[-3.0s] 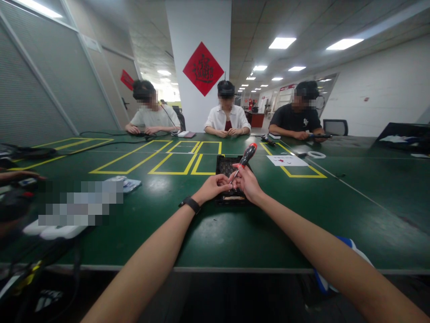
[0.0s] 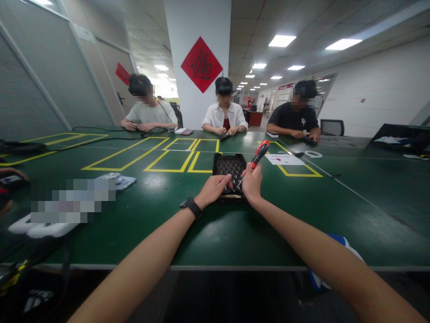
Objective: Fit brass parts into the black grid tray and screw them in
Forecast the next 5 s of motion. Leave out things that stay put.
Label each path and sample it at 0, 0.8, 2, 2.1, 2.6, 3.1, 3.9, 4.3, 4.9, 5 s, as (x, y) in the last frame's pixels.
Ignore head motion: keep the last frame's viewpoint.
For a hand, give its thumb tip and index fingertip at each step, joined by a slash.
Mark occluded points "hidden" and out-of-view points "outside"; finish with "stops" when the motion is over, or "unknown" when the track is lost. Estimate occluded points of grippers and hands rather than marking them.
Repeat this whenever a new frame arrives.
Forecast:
left hand: (231, 176)/(233, 189) (228, 173)/(234, 190) (228, 173)/(234, 189) (228, 174)/(234, 190) (229, 174)/(234, 191) (227, 172)/(235, 185) (212, 177)/(214, 166) (238, 185)/(234, 183) stops

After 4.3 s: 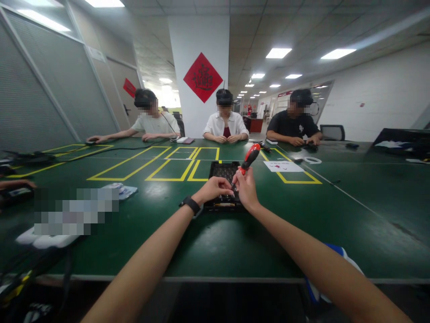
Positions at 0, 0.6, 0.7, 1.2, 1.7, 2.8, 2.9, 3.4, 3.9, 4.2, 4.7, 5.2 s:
red and black screwdriver: (253, 167) (246, 168) (246, 168) (243, 167) stops
left hand: (235, 194)/(231, 192) (235, 193)/(232, 193) (236, 196)/(231, 195) (235, 194)/(231, 193) (234, 188)/(231, 196) (228, 179)/(229, 196) (229, 179)/(229, 197) (229, 179)/(229, 199) (233, 188)/(231, 190) (235, 194)/(230, 192) stops

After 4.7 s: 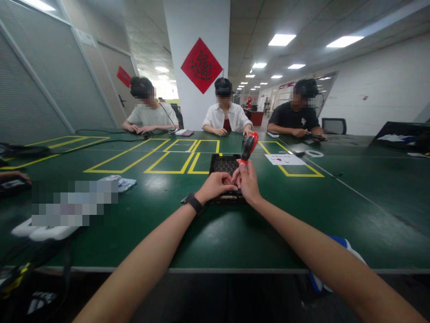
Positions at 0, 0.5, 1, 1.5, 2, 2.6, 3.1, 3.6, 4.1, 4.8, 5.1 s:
left hand: (237, 188)/(233, 186) (236, 187)/(234, 187) (236, 186)/(234, 186) (236, 185)/(235, 185) (236, 186)/(234, 184) (236, 187)/(232, 186) (237, 187)/(232, 187) (236, 186)/(234, 187) (236, 186)/(234, 187) (235, 188)/(232, 187) (227, 171)/(230, 172)

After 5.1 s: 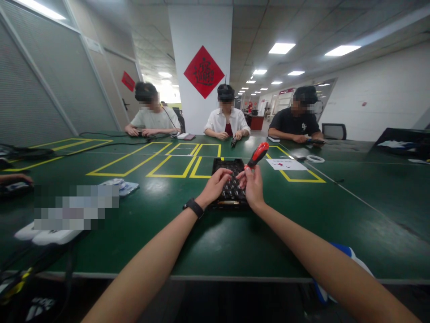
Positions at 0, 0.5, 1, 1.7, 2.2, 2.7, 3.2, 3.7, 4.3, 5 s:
red and black screwdriver: (251, 164) (238, 173) (251, 169) (259, 171) (256, 170) (239, 170) (255, 168) stops
left hand: (229, 176)/(232, 177) (216, 167)/(211, 179) (221, 176)/(221, 173) (230, 186)/(229, 183) (229, 183)/(229, 179) (228, 182)/(228, 181) (225, 179)/(227, 178) (237, 184)/(237, 196) stops
right hand: (248, 169)/(245, 168) (232, 176)/(231, 176) (245, 170)/(244, 169) (257, 170)/(253, 170) (252, 170)/(251, 168) (235, 178)/(233, 172) (251, 170)/(249, 168) (254, 169)/(250, 172) stops

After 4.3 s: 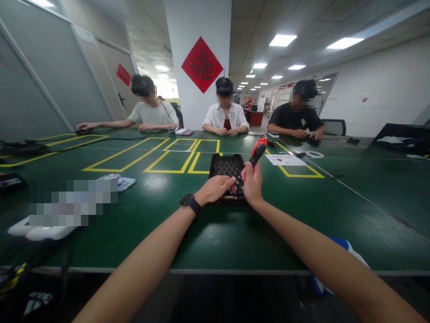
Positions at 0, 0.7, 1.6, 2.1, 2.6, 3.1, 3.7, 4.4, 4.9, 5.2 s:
left hand: (235, 179)/(235, 193) (236, 179)/(235, 194) (236, 180)/(235, 194) (241, 191)/(236, 190) (241, 188)/(238, 188) stops

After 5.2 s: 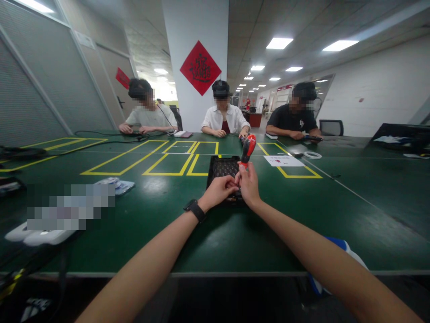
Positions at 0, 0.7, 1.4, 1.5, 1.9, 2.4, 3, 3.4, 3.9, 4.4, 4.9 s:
red and black screwdriver: (245, 161) (243, 161) (241, 161) (242, 161) (242, 161) (243, 161) (241, 161) (240, 162) (240, 156) (191, 170) (197, 174)
black grid tray: (224, 179) (224, 179) (224, 179) (224, 179) (224, 179) (224, 179) (224, 179) (224, 179) (224, 179) (224, 179) (247, 172)
left hand: (238, 189)/(236, 189) (239, 190)/(235, 190) (238, 188)/(236, 191) (239, 189)/(236, 190) (237, 190)/(236, 191) (238, 191)/(236, 190) (238, 191)/(237, 193) (238, 191)/(236, 191) (236, 180)/(235, 186) (192, 177)/(192, 182) (196, 181)/(194, 186)
right hand: (243, 166)/(239, 165) (241, 167)/(237, 164) (241, 166)/(236, 165) (242, 166)/(238, 166) (242, 166)/(237, 167) (242, 166)/(237, 166) (241, 167)/(237, 165) (240, 167)/(238, 166) (243, 161)/(235, 159) (254, 169)/(251, 172) (266, 165)/(267, 163)

